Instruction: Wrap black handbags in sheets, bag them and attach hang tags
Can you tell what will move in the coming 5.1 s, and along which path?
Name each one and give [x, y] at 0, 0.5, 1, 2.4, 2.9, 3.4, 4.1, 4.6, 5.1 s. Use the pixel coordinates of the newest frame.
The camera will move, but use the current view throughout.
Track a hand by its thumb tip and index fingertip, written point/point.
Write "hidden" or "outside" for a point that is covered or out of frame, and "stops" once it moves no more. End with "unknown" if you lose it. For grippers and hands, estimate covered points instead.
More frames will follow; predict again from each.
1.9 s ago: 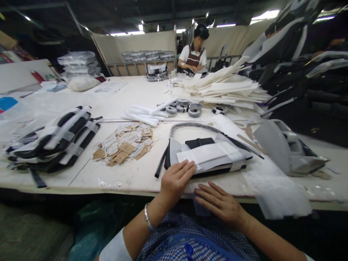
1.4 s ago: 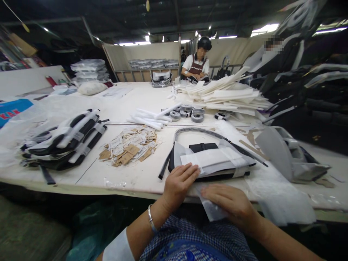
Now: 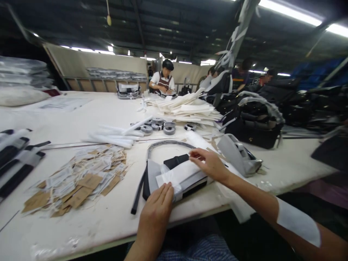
black handbag wrapped in white sheets: [177, 178] [181, 176] [181, 177] [179, 178] [188, 178] [186, 176] stops

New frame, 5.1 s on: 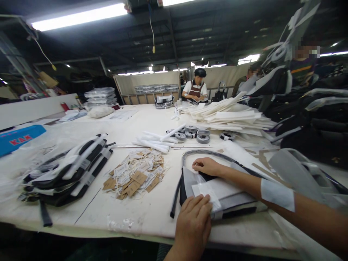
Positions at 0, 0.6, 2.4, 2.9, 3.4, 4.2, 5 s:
black handbag wrapped in white sheets: [222, 191] [223, 189] [213, 174] [213, 174] [198, 189] [197, 185] [198, 184]
small white paper strip: hidden hidden hidden hidden hidden [264, 167] [244, 175]
left hand: [208, 215]/[215, 207] [188, 176]/[181, 168] [205, 129]/[202, 128] [213, 121]/[205, 138] [224, 128]/[214, 141] [222, 134]/[215, 132] [226, 137]/[217, 133]
right hand: [193, 167]/[193, 167] [232, 163]/[235, 158] unknown

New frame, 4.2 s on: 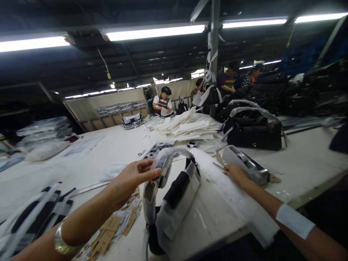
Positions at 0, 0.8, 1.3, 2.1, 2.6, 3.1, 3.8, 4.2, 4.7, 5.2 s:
black handbag wrapped in white sheets: [174, 203] [174, 202] [175, 204] [174, 207] [178, 196] [180, 194] [173, 206] [173, 207] [178, 205] [174, 211]
small white paper strip: [219, 166] [208, 178] [203, 168] hidden hidden [185, 179] [166, 176] [163, 171] [167, 173] [165, 174]
left hand: [164, 169]/[167, 161] [166, 171]/[167, 162] [164, 168]/[166, 162] [169, 175]/[171, 166] [173, 182]/[172, 159] [169, 180]/[161, 154] [165, 176]/[165, 167] [161, 177]/[164, 170] [167, 188]/[168, 170] [170, 179]/[169, 169]
right hand: [222, 169]/[223, 169] [213, 180]/[214, 181] [209, 172]/[204, 174] [169, 175]/[164, 172] [172, 177]/[170, 170] [180, 172]/[174, 164] [164, 179]/[163, 171] [165, 175]/[162, 170] [167, 179]/[165, 173] [170, 176]/[166, 171]

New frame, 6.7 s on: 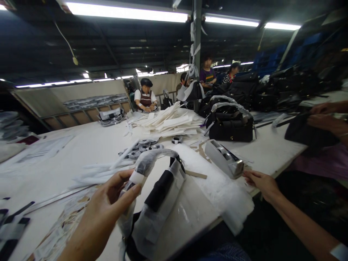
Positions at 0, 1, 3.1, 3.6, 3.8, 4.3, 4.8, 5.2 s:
black handbag wrapped in white sheets: [158, 203] [154, 212] [160, 205] stops
brown and white hang tag with string: hidden hidden [93, 200] [114, 205] [132, 193] [167, 184] [178, 199] [168, 204]
small white paper strip: [137, 178] [153, 177] [156, 173] stops
left hand: [143, 179]/[138, 171] [149, 192]/[147, 182] [79, 182]/[86, 184] [80, 131]/[94, 137] [87, 129]/[102, 137] [150, 180]/[151, 179] [140, 181]/[141, 184] [147, 201]/[147, 202]
right hand: [242, 170]/[243, 172] [147, 187]/[157, 194] [157, 206]/[153, 196] [111, 190]/[108, 168] [130, 188]/[127, 171] [158, 177]/[155, 162] [172, 197]/[163, 184] [162, 205]/[155, 194]

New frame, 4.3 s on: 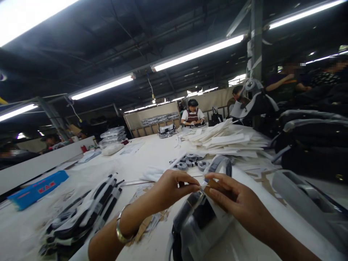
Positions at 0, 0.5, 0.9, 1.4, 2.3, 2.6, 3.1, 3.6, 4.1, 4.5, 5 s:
black handbag wrapped in white sheets: [201, 221] [201, 221] [201, 221] [201, 221] [201, 221] [201, 221] [201, 221] [201, 221] [207, 241] [211, 235] [211, 243]
brown and white hang tag with string: [216, 199] [227, 222] [216, 223] [210, 220] [205, 234] [206, 223] [186, 223] [181, 224] [172, 213] outside outside
left hand: [200, 189]/[201, 189] [192, 187]/[192, 191] [195, 209]/[194, 213] [197, 218]/[195, 218] [171, 196]/[173, 189] [177, 206]/[177, 190] [187, 221]/[184, 183] [180, 217]/[181, 180] [176, 221]/[169, 205] outside [186, 225]/[191, 225]
right hand: [208, 188]/[205, 176] [220, 215]/[210, 201] [209, 219]/[202, 207] [202, 213]/[196, 203] [207, 240]/[202, 231] [202, 223]/[199, 222] [188, 206]/[182, 185] [188, 211]/[177, 203] [186, 217]/[179, 207] [192, 217]/[178, 213] [189, 226]/[177, 218]

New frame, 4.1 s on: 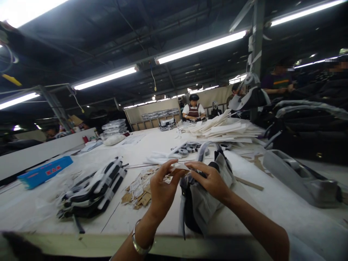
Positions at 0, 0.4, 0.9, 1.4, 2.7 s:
black handbag wrapped in white sheets: [206, 199] [209, 196] [208, 198] [208, 199] [208, 191]
brown and white hang tag with string: [179, 168] [199, 218] [196, 214] [193, 209] [190, 213]
left hand: [183, 171]/[178, 161] [197, 234]/[209, 229] [192, 173]/[195, 176] [188, 182]/[188, 175] [199, 223]/[179, 199]
right hand: [190, 173]/[185, 166] [195, 173]/[184, 170] [194, 175]/[184, 169] [194, 174]/[184, 170] [233, 165]/[233, 158]

